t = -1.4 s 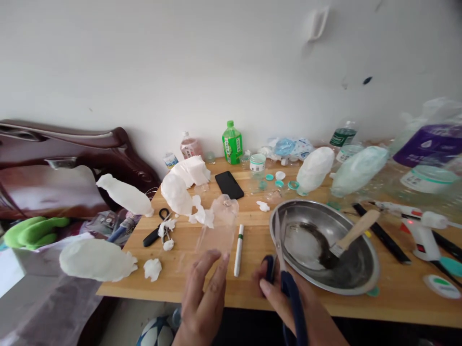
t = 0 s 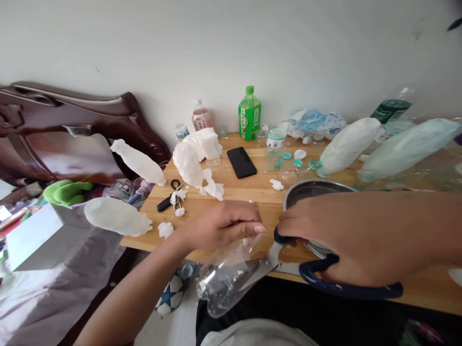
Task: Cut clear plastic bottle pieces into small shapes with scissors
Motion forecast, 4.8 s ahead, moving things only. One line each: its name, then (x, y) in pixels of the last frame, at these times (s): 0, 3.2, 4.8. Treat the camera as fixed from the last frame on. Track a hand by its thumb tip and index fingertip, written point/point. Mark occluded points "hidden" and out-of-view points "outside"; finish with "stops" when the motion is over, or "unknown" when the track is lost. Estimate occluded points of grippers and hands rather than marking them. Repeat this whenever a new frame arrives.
blue-handled scissors: (274, 258) (253, 265) hidden
clear plastic bottle piece: (227, 272) (230, 211) (253, 241)
left hand: (266, 230)/(253, 244) (211, 200)/(209, 206) (264, 228)/(260, 236)
right hand: (318, 256)/(301, 256) (264, 277)/(242, 301) unknown

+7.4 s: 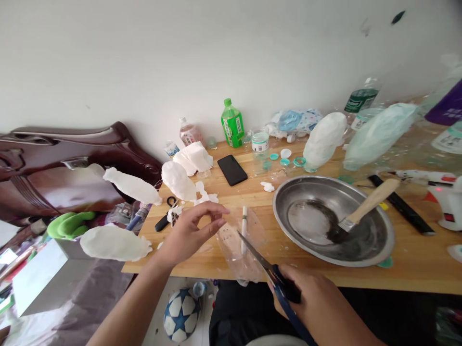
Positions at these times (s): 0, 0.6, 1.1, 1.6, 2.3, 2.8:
blue-handled scissors: (270, 271) (273, 277) (280, 276) (283, 276) (280, 272) (275, 271)
clear plastic bottle piece: (242, 250) (254, 266) (263, 270) (263, 278) (259, 281) (249, 277)
left hand: (223, 221)/(227, 213) (240, 233)/(251, 216) (246, 235)/(257, 217) (252, 240)/(255, 228) (255, 246)/(251, 236) (250, 245)/(249, 241)
right hand: (278, 292)/(276, 294) (272, 301)/(265, 288) (283, 303)/(274, 289) (284, 307)/(278, 295) (272, 288)/(272, 284) (269, 289)/(272, 294)

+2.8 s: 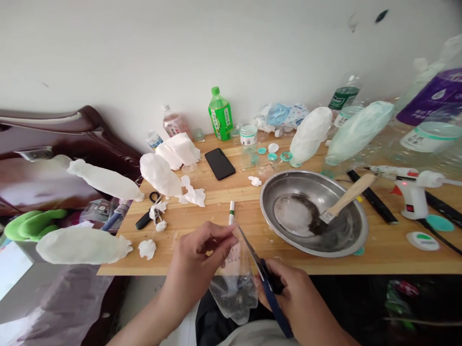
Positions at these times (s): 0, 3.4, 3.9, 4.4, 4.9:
blue-handled scissors: (260, 266) hidden (264, 265) (258, 259) (254, 256)
clear plastic bottle piece: (235, 277) hidden hidden (211, 220) (219, 218)

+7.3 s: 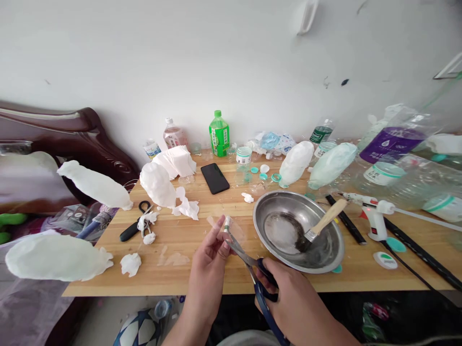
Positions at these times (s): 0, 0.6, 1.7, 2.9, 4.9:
blue-handled scissors: (251, 263) (249, 270) (247, 273) (275, 287) hidden
clear plastic bottle piece: (229, 229) (223, 235) (220, 239) (254, 268) (251, 268)
left hand: (228, 238)/(223, 217) (225, 246)/(217, 221) (225, 251)/(212, 230) (261, 277)/(245, 238) (253, 276)/(240, 282)
right hand: (266, 290)/(263, 286) (263, 294)/(261, 293) (249, 290)/(255, 298) (288, 313)/(281, 296) unknown

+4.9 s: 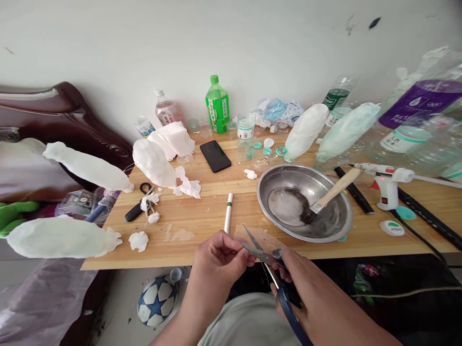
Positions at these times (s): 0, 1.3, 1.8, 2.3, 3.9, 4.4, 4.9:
blue-handled scissors: hidden hidden hidden (256, 252) hidden (258, 265) (259, 262)
clear plastic bottle piece: (254, 241) hidden hidden (244, 239) (234, 215) (241, 216) (238, 220)

